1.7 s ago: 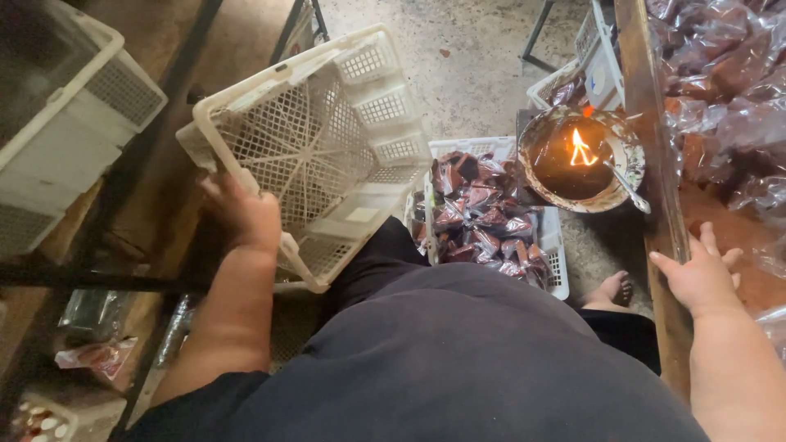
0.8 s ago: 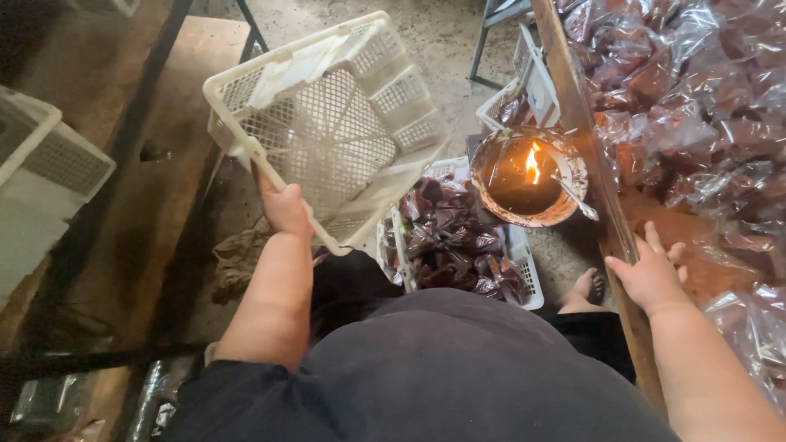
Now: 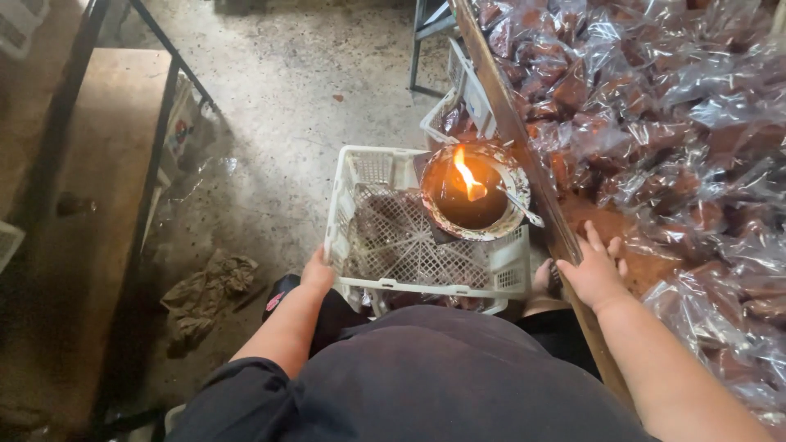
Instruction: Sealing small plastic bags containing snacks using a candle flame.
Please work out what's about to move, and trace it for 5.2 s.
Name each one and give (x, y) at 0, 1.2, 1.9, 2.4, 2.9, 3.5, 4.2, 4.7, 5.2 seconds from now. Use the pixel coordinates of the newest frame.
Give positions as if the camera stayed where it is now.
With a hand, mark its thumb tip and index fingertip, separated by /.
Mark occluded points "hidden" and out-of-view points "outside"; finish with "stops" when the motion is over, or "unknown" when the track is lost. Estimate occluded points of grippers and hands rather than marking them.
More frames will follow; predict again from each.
clear bag of brown snack: hidden hidden hidden hidden (720, 237) (578, 222) (575, 209) (579, 215) (637, 211)
right hand: (557, 261)/(573, 235) outside unknown

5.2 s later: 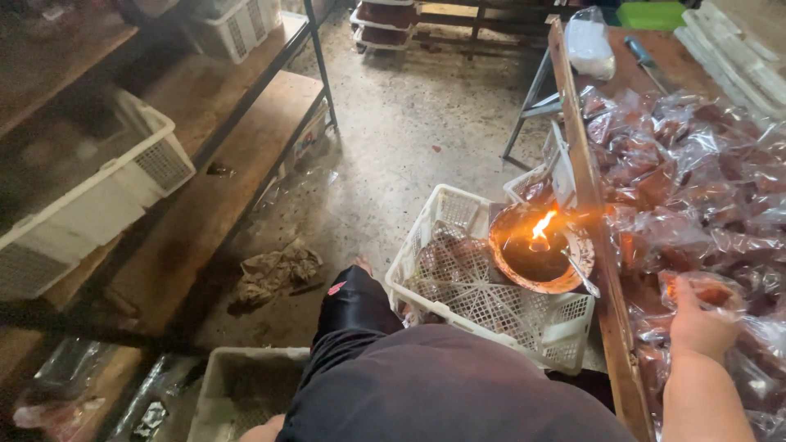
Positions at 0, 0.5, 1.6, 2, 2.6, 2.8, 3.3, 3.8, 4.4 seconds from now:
white perforated plastic basket: (489, 280) (489, 280) (468, 263) (466, 263) (470, 269) (472, 268) (472, 276) (467, 271) (469, 268)
clear bag of brown snack: (700, 292) (651, 272) (599, 264) (614, 266) (652, 283) (655, 279) (638, 288) (638, 289) (626, 283)
left hand: (305, 432)/(303, 422) (390, 254)/(389, 251) (412, 269)/(401, 271) (417, 276)/(393, 270) (412, 287)/(405, 278) (393, 308)/(394, 296) (408, 294)/(410, 280) (454, 330)/(460, 311) (452, 335)/(452, 324)
right hand: (684, 281)/(726, 302) (663, 263)/(662, 267) (589, 262)/(595, 260) (612, 260)/(627, 260) (649, 275)/(648, 287) (643, 275)/(647, 291) (636, 282)/(646, 289) (638, 282)/(648, 293) (630, 289)/(635, 292)

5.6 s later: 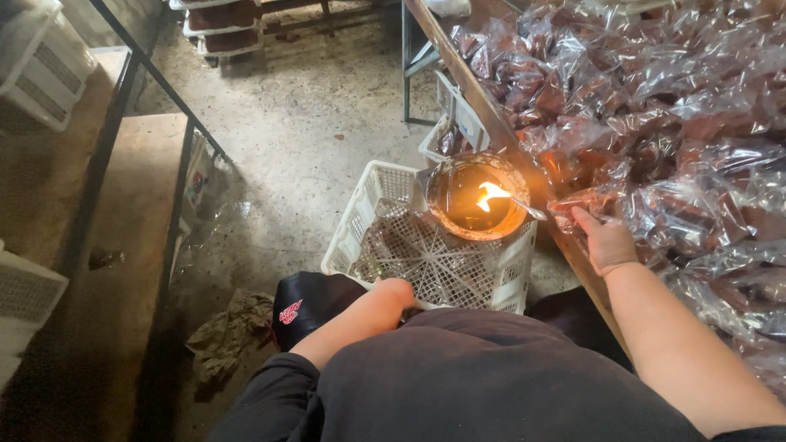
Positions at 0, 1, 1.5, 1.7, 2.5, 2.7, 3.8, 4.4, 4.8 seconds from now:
clear bag of brown snack: (583, 206) (589, 210) (482, 258) (483, 256) (491, 247) (501, 253) (483, 275) hidden hidden
left hand: (416, 300)/(409, 303) (445, 269)/(444, 259) (483, 251)/(474, 246) (478, 247)/(473, 244) (482, 240)/(475, 231) (521, 268)/(502, 254) (491, 257)/(468, 248) (482, 267)/(472, 261) (489, 267)/(487, 261)
right hand: (572, 223)/(592, 215) (583, 215)/(598, 205) (508, 252)/(513, 243) (505, 251)/(506, 243) (510, 238)/(508, 245) (524, 224)/(520, 233) (529, 226)/(537, 225) (593, 201)/(606, 176) (671, 195)/(696, 181)

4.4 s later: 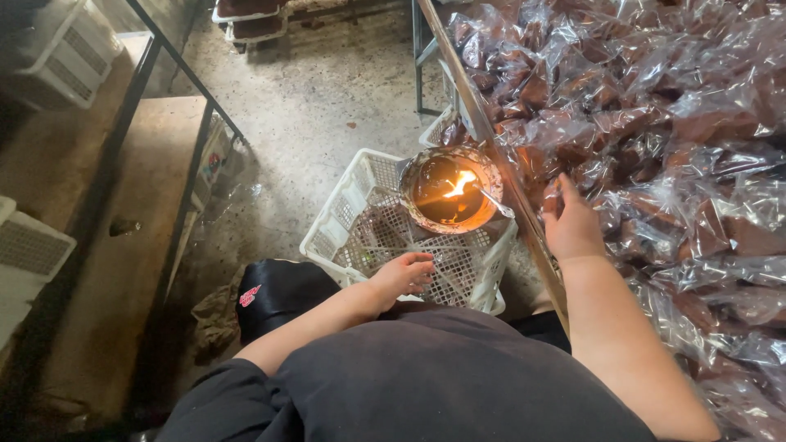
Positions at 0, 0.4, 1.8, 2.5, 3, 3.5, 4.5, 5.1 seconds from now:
clear bag of brown snack: hidden (605, 199) (439, 248) (438, 270) (455, 256) (451, 232) hidden hidden
clear bag of brown snack: hidden hidden (578, 234) (578, 234) (578, 234) (578, 234) (553, 202) (438, 255)
left hand: (433, 263)/(431, 257) (432, 263)/(438, 258) (429, 251)/(424, 236) (431, 254)/(425, 258) (464, 284)/(457, 263) (457, 262)/(458, 257) (433, 266)/(431, 254) (429, 253)/(428, 239)
right hand: (548, 204)/(565, 179) (628, 202)/(657, 189) (454, 252)/(457, 250) (449, 254)/(446, 240) (492, 214)/(487, 223) (472, 223)/(465, 223) (534, 201)/(539, 202) (469, 233)/(480, 206)

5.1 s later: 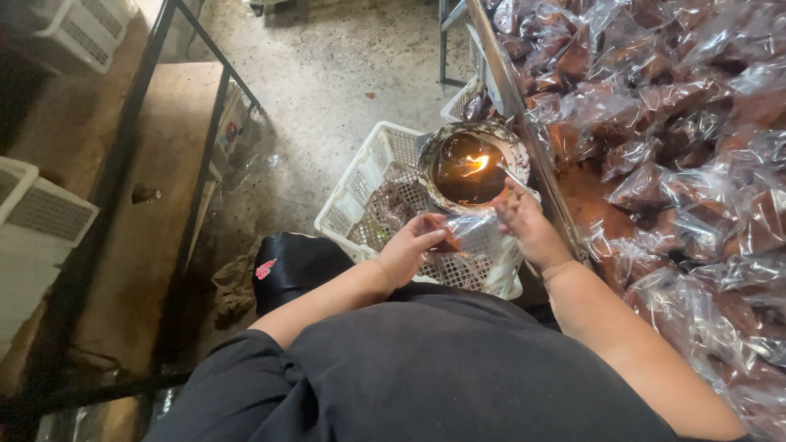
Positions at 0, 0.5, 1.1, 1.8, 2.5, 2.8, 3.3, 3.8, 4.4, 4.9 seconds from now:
clear bag of brown snack: (457, 235) (450, 237) (455, 217) (458, 248) (462, 283) stops
clear bag of brown snack: (641, 189) (641, 189) (641, 189) (641, 189) (641, 189) (623, 188) (493, 240) (446, 242) (456, 238) (453, 233)
left hand: (448, 233)/(447, 217) (441, 223)/(438, 220) (465, 209)/(476, 220) (463, 246)/(457, 217) (450, 244)/(450, 234) (445, 246)/(447, 235) (457, 253)/(445, 210) (445, 240)/(438, 216) (450, 247)/(446, 220) (460, 247)/(452, 247)
right hand: (492, 214)/(505, 184) (476, 226)/(483, 236) (514, 194)/(513, 195) (468, 235)/(481, 250) (581, 199)/(632, 160) (581, 207)/(602, 190) (493, 217)/(508, 176) (468, 239)/(467, 240) (467, 258)/(468, 230) (458, 248)/(466, 249)

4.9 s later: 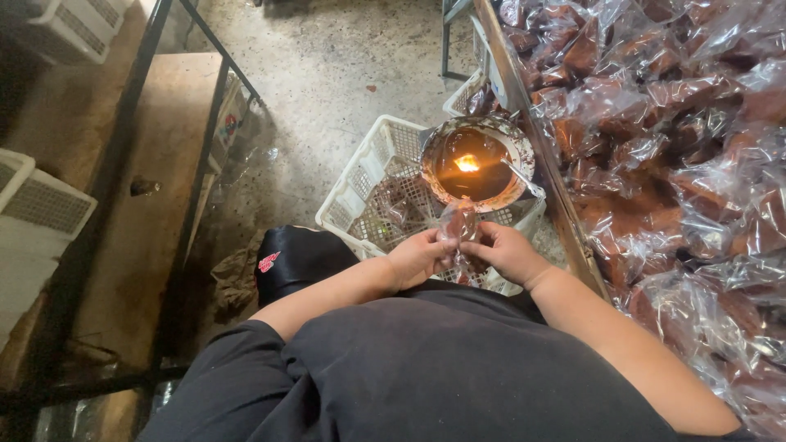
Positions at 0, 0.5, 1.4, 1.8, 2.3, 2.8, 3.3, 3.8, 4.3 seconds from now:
clear bag of brown snack: (459, 230) (464, 251) (464, 239) (459, 241) (469, 215) (481, 229) (460, 255) hidden hidden
clear bag of brown snack: hidden hidden hidden hidden hidden hidden hidden (594, 194) (459, 232)
left hand: (464, 243)/(456, 243) (447, 231)/(461, 224) (450, 234)/(444, 234) (451, 230)/(446, 233) (475, 236)/(468, 237) (476, 235)/(480, 236) (464, 241)/(462, 225) (452, 246)/(453, 234) (461, 245)/(453, 224)
right hand: (462, 245)/(470, 245) (471, 237)/(481, 241) (487, 217)/(491, 196) (480, 231)/(480, 223) (517, 192)/(515, 196) (494, 208)/(490, 207) (493, 210)/(504, 216) (566, 196)/(591, 191) (477, 238)/(482, 216)

